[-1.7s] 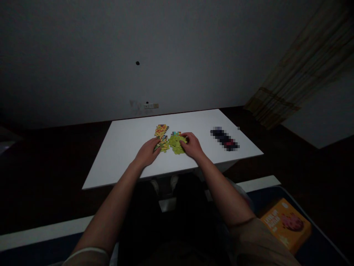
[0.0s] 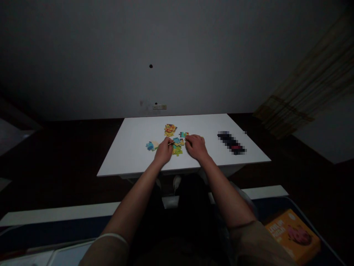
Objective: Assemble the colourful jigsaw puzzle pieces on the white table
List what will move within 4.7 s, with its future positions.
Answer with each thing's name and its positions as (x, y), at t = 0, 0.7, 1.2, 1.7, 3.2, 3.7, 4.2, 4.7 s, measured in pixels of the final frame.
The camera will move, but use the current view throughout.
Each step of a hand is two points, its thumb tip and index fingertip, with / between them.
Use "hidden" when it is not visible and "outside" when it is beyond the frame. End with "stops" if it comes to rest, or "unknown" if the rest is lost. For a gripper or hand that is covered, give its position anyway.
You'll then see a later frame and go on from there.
left hand: (171, 146)/(174, 143) (170, 143)/(167, 138) (167, 143)/(167, 140) (167, 147)/(171, 141) (166, 152)/(158, 141) (189, 151)/(184, 139) (175, 146)/(182, 139) (176, 154)/(178, 143)
right hand: (188, 142)/(185, 139) (190, 144)/(187, 141) (189, 144)/(187, 141) (190, 143)/(188, 140) (186, 144)/(184, 139) (199, 135)/(197, 132) (194, 138)/(193, 133) (193, 139)/(195, 133)

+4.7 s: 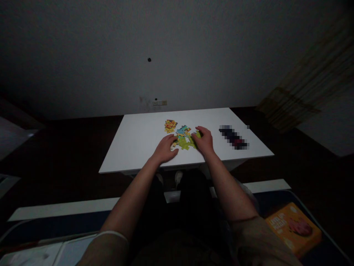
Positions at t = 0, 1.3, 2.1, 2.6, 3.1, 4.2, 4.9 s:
green and cream puzzle piece: hidden hidden hidden (168, 137) (153, 148) stops
left hand: (177, 149)/(178, 138) (178, 145)/(179, 137) (171, 140)/(173, 138) (165, 139)/(166, 134) (152, 155)/(154, 152) (183, 150)/(176, 136) (152, 153)/(153, 142)
right hand: (194, 134)/(196, 128) (192, 143)/(192, 141) (181, 148)/(179, 143) (187, 140)/(183, 138) (184, 143)/(184, 143) (191, 139)/(190, 135) (191, 141)/(189, 136)

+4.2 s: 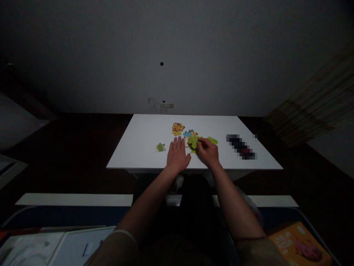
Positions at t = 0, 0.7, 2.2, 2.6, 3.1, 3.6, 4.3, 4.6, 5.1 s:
blue and cream puzzle piece: (174, 144) (174, 144) (174, 144) (174, 144) (174, 144) (177, 144) (186, 143) (185, 142) hidden
cream puzzle piece with blue and orange tips: hidden hidden (166, 153) (166, 151) (168, 151) (171, 146) stops
left hand: (190, 153)/(184, 139) (159, 153)/(161, 142) (157, 154)/(161, 142) (161, 156)/(164, 147) (166, 159)/(167, 151) (168, 159)/(169, 149) (171, 157)/(172, 146) stops
right hand: (199, 143)/(198, 139) (198, 145)/(197, 140) (172, 154)/(166, 149) (170, 156)/(165, 152) (173, 154)/(169, 149) (181, 147)/(182, 139) (190, 145)/(189, 138) (189, 143)/(189, 136) (176, 125)/(176, 121)

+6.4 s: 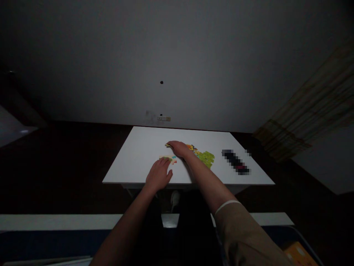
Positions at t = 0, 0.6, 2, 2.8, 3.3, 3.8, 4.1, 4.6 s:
yellow and red puzzle piece: (178, 145) (181, 145) (170, 166) (168, 168) (171, 163) (188, 162) (187, 164) (183, 169)

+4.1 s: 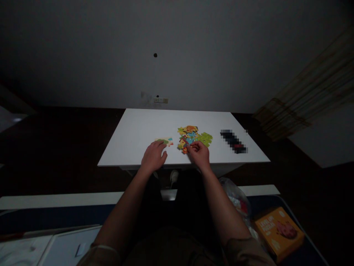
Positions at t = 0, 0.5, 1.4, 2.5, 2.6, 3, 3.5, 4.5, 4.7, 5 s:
blue and cream puzzle piece: (187, 141) (187, 141) (187, 141) (188, 142) (188, 141) (194, 137) (181, 145) (184, 149) stops
orange patterned puzzle piece: (191, 129) (191, 129) (190, 127) (205, 132) stops
green and blue patterned puzzle piece: hidden hidden hidden hidden hidden hidden hidden (183, 140) (183, 139) (197, 138)
right hand: (188, 146)/(190, 146) (186, 149)/(182, 145) (192, 130)/(192, 124) (188, 144)/(190, 135) (187, 145)/(189, 137) (195, 141)/(196, 134) (183, 145)/(184, 134) (185, 144)/(181, 141) (184, 144)/(182, 140) (201, 139)/(197, 134)

